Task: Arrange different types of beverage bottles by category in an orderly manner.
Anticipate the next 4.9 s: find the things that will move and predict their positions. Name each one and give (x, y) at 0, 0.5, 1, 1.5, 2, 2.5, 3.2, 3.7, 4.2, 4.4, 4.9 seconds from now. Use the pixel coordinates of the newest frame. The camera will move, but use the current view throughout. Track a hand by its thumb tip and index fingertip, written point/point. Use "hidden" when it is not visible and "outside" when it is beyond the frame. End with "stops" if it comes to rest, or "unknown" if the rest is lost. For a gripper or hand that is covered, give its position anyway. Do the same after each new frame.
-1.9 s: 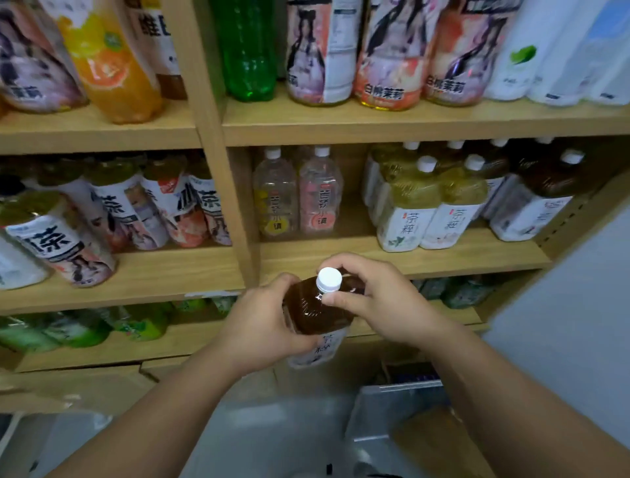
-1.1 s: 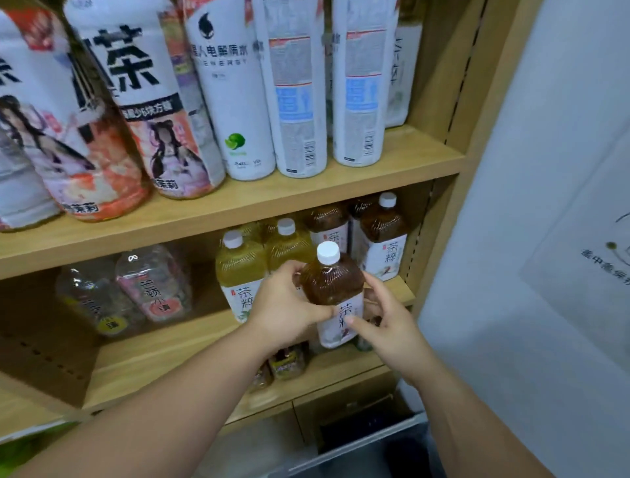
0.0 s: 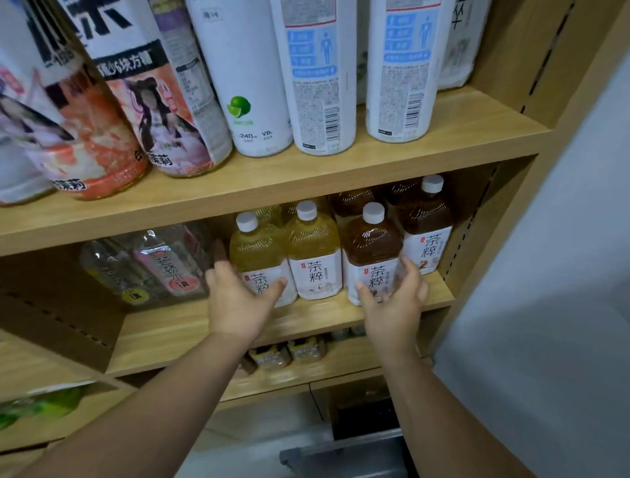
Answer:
dark brown tea bottle with white cap: (373, 254) (367, 240) (367, 239) (362, 239) stops
left hand: (281, 279)/(240, 271) (260, 272)/(246, 272) (258, 272)/(239, 264) (205, 296)/(185, 262) outside outside unknown
right hand: (360, 284)/(402, 257) (351, 267)/(392, 243) (353, 267)/(393, 246) (261, 264)/(300, 234) outside outside outside unknown

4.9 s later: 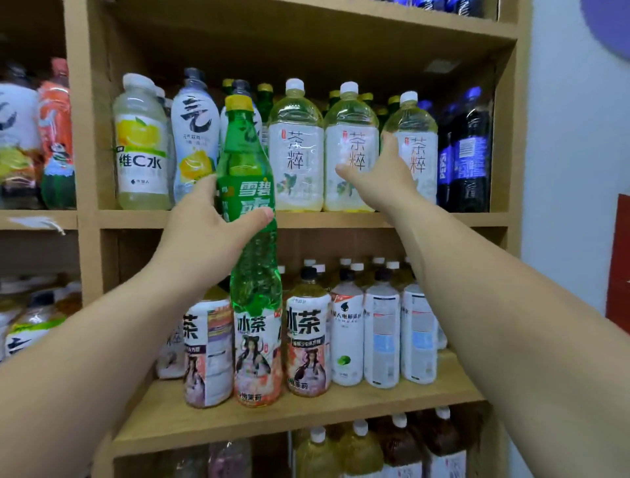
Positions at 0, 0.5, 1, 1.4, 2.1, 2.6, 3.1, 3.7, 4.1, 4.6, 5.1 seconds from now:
green Sprite bottle with yellow cap: (247, 207) (261, 203) (263, 212) (324, 147) (363, 147) (366, 149) (361, 159) stops
pale green tea bottle with leaf label: (350, 148) (352, 147) (374, 137) (430, 152) (487, 194) (486, 218) (504, 290) (491, 335) (470, 332) (447, 320) (442, 317)
white electrolyte water bottle with black cap: (419, 330) (419, 330) (419, 330) (419, 330) (419, 330) (419, 330) (419, 330) (426, 330) (434, 324) (393, 325) (376, 343)
left hand: (269, 206)/(252, 185) (283, 197)/(266, 182) (285, 206)/(270, 187) (348, 141)/(329, 122) (379, 137)/(349, 128) (381, 153)/(346, 129) (450, 283)/(427, 252) (435, 279)/(417, 275) (440, 265)/(425, 263) (399, 261)/(383, 257) (383, 280)/(367, 274)
right hand: (338, 164)/(384, 132) (322, 180)/(374, 148) (348, 182)/(401, 125) (401, 202)/(456, 135) (459, 235)/(507, 177) (458, 258)/(504, 203) (476, 332)/(527, 272) (465, 369)/(510, 323) (446, 364)/(492, 331) (432, 351)/(464, 325) (430, 350)/(454, 330)

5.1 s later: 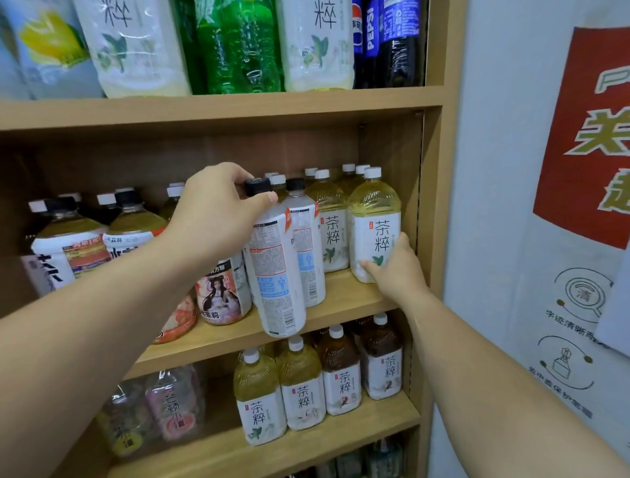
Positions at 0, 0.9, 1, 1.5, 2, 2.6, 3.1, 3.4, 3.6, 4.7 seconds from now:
white electrolyte water bottle with black cap: (273, 261) (246, 262) (239, 253) (169, 266) outside outside outside outside outside outside
left hand: (275, 184)/(260, 180) (246, 180)/(233, 175) (240, 170)/(227, 169) (165, 162)/(164, 169) outside outside outside outside outside outside
right hand: (362, 262)/(389, 239) (356, 248)/(371, 218) (329, 219)/(339, 202) (155, 282)/(175, 221) outside/(1, 244) outside outside outside outside outside

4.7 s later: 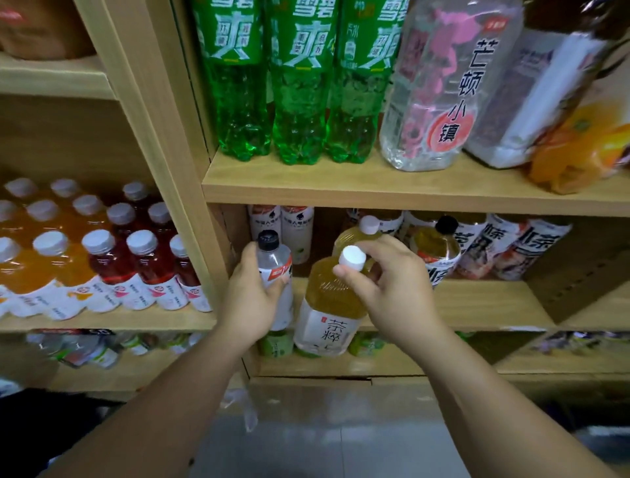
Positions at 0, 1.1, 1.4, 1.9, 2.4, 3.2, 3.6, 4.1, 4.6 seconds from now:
white electrolyte water bottle with black cap: (275, 281) (272, 261) (270, 250) (261, 240) (266, 249) stops
amber tea bottle with white cap: (332, 304) (359, 303) (359, 303) (364, 301) (372, 315) outside outside outside outside
left hand: (284, 272)/(253, 239) (286, 290)/(253, 282) (287, 283)/(264, 283) (278, 276)/(261, 282) (377, 341)/(353, 289) outside outside outside outside
right hand: (337, 265)/(348, 250) (363, 275)/(368, 260) (363, 276)/(367, 259) (366, 273)/(370, 256) (377, 288)/(380, 270) outside outside outside outside

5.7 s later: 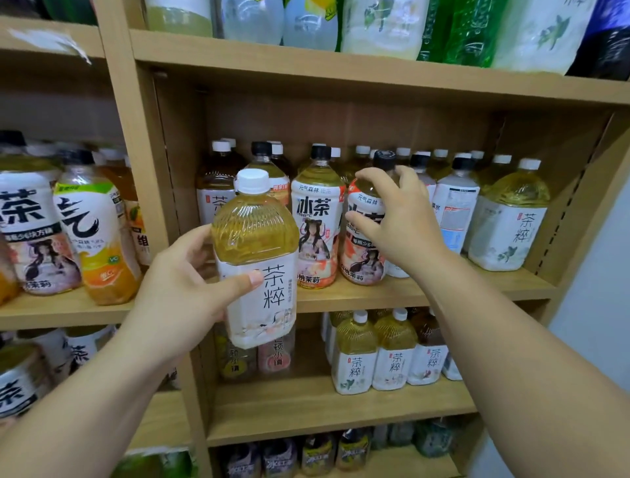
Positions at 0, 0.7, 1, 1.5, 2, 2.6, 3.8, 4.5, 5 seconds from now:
amber tea bottle with white cap: (256, 259) (298, 378) (305, 369) (310, 364) stops
peach iced tea bottle with black cap: (368, 222) (413, 316) (412, 343) (349, 378) (222, 409) (126, 400) (161, 370) stops
peach iced tea bottle with black cap: (266, 182) (266, 182) (266, 182) (266, 182) (266, 182) (266, 182) (266, 182) (263, 211) (261, 217)
left hand: (260, 271)/(251, 234) (301, 392)/(284, 352) (309, 385)/(289, 359) (295, 402)/(280, 354) (236, 446)/(217, 389) (136, 430)/(116, 385) (168, 365)/(156, 342) (268, 239)/(258, 219) (274, 255)/(246, 235)
right hand: (348, 213)/(356, 178) (397, 297)/(407, 259) (396, 332)/(404, 293) (330, 373)/(335, 326) (203, 429)/(196, 371) (173, 373)/(183, 354) (261, 301)/(258, 306) (301, 256)/(328, 227) (300, 266)/(329, 226)

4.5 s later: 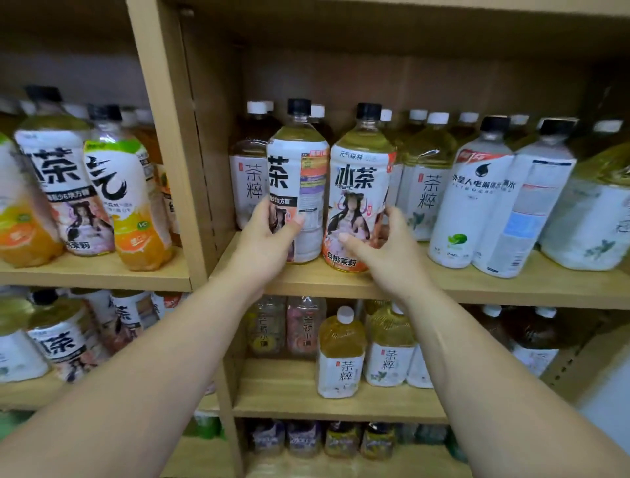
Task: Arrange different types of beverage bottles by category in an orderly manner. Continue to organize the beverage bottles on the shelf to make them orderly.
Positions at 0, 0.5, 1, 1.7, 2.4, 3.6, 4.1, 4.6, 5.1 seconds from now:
peach iced tea bottle with black cap: (297, 182) (296, 189) (264, 212) (35, 385) (96, 347) (79, 345) (84, 335) (83, 332) (89, 335)
peach iced tea bottle with black cap: (358, 190) (360, 193) (356, 195) (161, 329) (132, 371) (138, 355) (144, 341) (140, 336) (133, 338)
left hand: (302, 215)/(292, 192) (307, 233)/(278, 209) (298, 266)/(259, 232) (77, 431)/(50, 411) (123, 378)/(106, 358) (87, 383)/(86, 356) (98, 355)/(104, 351) (96, 348)/(106, 361) (149, 398)/(147, 396)
right hand: (337, 235)/(371, 205) (335, 246)/(371, 203) (321, 234)/(361, 216) (129, 392)/(175, 340) (121, 424)/(157, 381) (122, 394)/(173, 365) (143, 378)/(172, 368) (154, 368)/(169, 363) (221, 381)/(231, 380)

